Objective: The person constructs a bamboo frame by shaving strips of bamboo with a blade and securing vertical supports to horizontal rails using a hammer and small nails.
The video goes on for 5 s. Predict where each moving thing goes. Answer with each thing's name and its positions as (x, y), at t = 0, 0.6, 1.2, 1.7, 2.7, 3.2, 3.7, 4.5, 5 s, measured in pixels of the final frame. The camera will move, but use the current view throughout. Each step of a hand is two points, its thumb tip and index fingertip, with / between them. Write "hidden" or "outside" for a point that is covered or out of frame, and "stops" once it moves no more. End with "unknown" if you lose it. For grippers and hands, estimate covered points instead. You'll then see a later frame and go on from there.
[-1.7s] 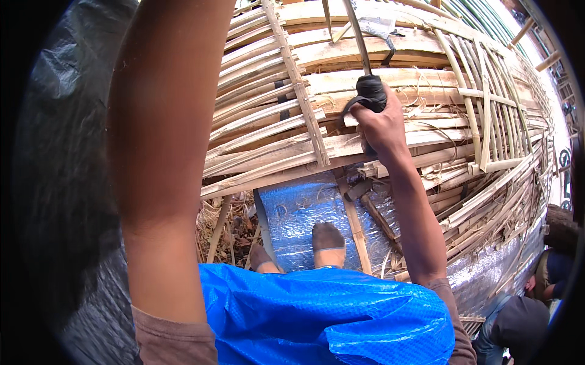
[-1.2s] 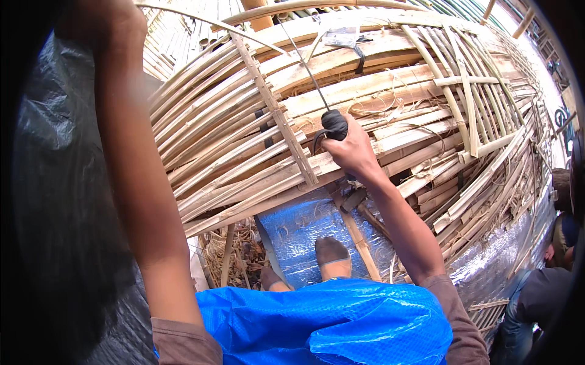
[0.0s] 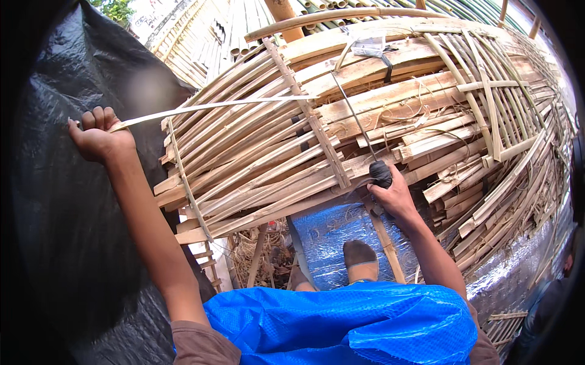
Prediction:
machete with black wrapped handle: (368, 144) (351, 92) (351, 99) stops
long green bamboo strip: (215, 105) (245, 165) (263, 154) (258, 172) (304, 114) (313, 118) (316, 127) (312, 118) (313, 122)
left hand: (72, 119)/(88, 135) (120, 130)/(133, 148) (154, 98)/(164, 113) (157, 131)/(162, 136) (327, 179)/(330, 178) (346, 177)/(345, 179) (342, 173)/(334, 178) (348, 179)/(330, 169) (347, 178)/(330, 161)
right hand: (370, 187)/(379, 175) (373, 128)/(378, 103) (350, 191)/(351, 184) (356, 197)/(353, 189) (286, 67)/(292, 53) (293, 100)/(293, 81) (289, 99)/(291, 81) (291, 92)/(291, 80) (290, 93)/(290, 79)

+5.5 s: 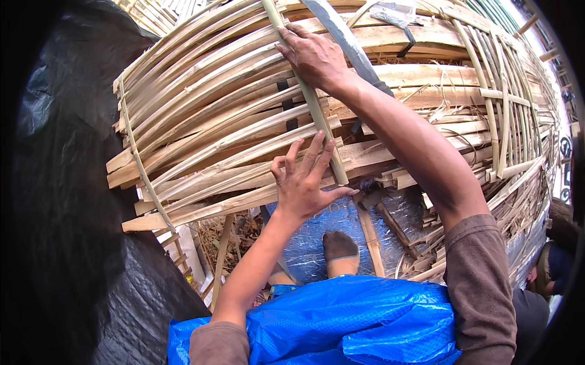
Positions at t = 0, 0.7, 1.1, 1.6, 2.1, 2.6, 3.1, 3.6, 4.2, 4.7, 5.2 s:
long green bamboo strip: (308, 89) (300, 76) (295, 70) (320, 63) (317, 65) (315, 69) (309, 57) (312, 71) (314, 70) (315, 76) (316, 75)
left hand: (349, 187)/(334, 142) (343, 183)/(334, 147) (338, 181)/(331, 144) (349, 188)/(351, 150) (344, 173)/(346, 137) (339, 174)/(339, 140) (338, 176)/(338, 143) (341, 179)/(339, 145) (342, 181)/(341, 148) (344, 186)/(342, 153) (345, 186)/(343, 153)
right hand: (278, 48)/(281, 27) (297, 86)/(306, 54) (291, 78)/(300, 50) (317, 74)/(333, 51) (311, 71)/(324, 47) (312, 79)/(313, 54) (314, 80)/(312, 54) (366, 9)/outside (390, 8)/(390, 5) (395, 17)/(392, 13) (395, 12)/(392, 7)

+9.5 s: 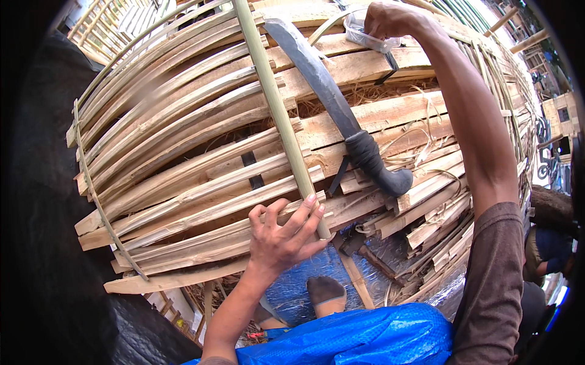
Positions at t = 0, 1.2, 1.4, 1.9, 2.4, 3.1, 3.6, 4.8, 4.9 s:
machete with black wrapped handle: (344, 119) (344, 119) (344, 119) (344, 119) (344, 119) (344, 119) (344, 119) (451, 93) (451, 93)
small metal nail: hidden (389, 13) (385, 74) (364, 206) (339, 202) (348, 167) (310, 142) (365, 105) (366, 105)
left hand: (325, 239)/(319, 209) (326, 239)/(320, 206) (324, 232)/(313, 199) (360, 213)/(360, 173) (345, 192)/(347, 181) (342, 171)/(341, 160) (315, 152)/(312, 143) (366, 104)/(354, 97) (366, 103)/(354, 97)
right hand: (365, 30)/(364, 24) (398, 16)/(385, 13) (399, 76)/(388, 73) (377, 209)/(362, 205) (346, 210)/(335, 197) (358, 176)/(359, 160) (344, 156)/(368, 117) (369, 111)/(370, 102) (369, 110)/(369, 101)

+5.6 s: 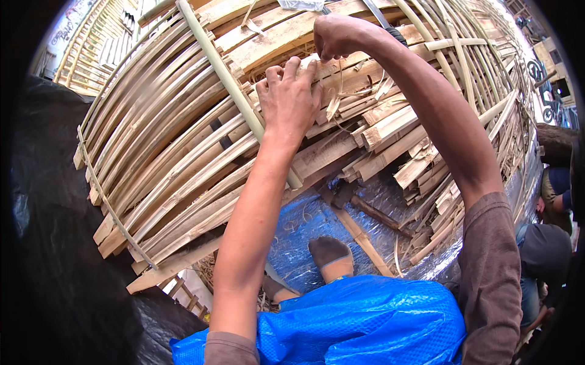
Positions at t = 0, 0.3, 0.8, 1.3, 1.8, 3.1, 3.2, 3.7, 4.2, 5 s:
hammer with wooden handle: (371, 211) (371, 211) (371, 211) (371, 211) (373, 211) (367, 81) (361, 83) (356, 82) (358, 78) (356, 77)
right hand: (326, 61)/(323, 54) (326, 62)/(325, 55) (322, 60)/(320, 55) (348, 48)/(348, 33) (384, 230)/(388, 211) (362, 93)/(372, 97) (357, 96)/(367, 97) (351, 95)/(361, 94) (352, 94)/(359, 88) (352, 88)/(360, 86)

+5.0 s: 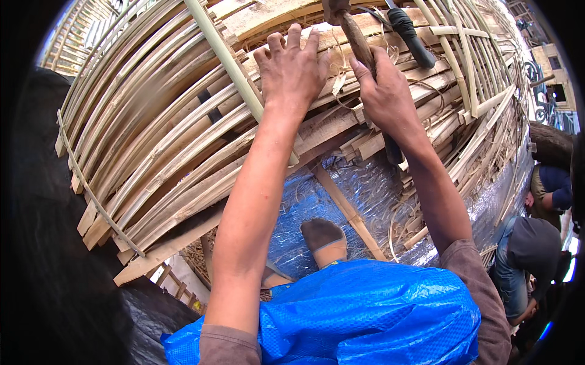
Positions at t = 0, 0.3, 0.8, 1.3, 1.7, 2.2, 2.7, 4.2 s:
hammer with wooden handle: (361, 51) (357, 56) (357, 55) (378, 53) stops
small metal nail: hidden hidden hidden hidden hidden (317, 28) (301, 14) hidden
left hand: (327, 55)/(313, 33) (327, 57)/(312, 33) (322, 56)/(316, 31) (334, 52)/(318, 33) (329, 44)/(321, 28) (330, 33)/(313, 24) (315, 11)/(307, 16) (332, 72)/(310, 41)
right hand: (356, 62)/(364, 61) (351, 69)/(360, 64) (350, 69)/(360, 66) (369, 62)/(371, 65) stops

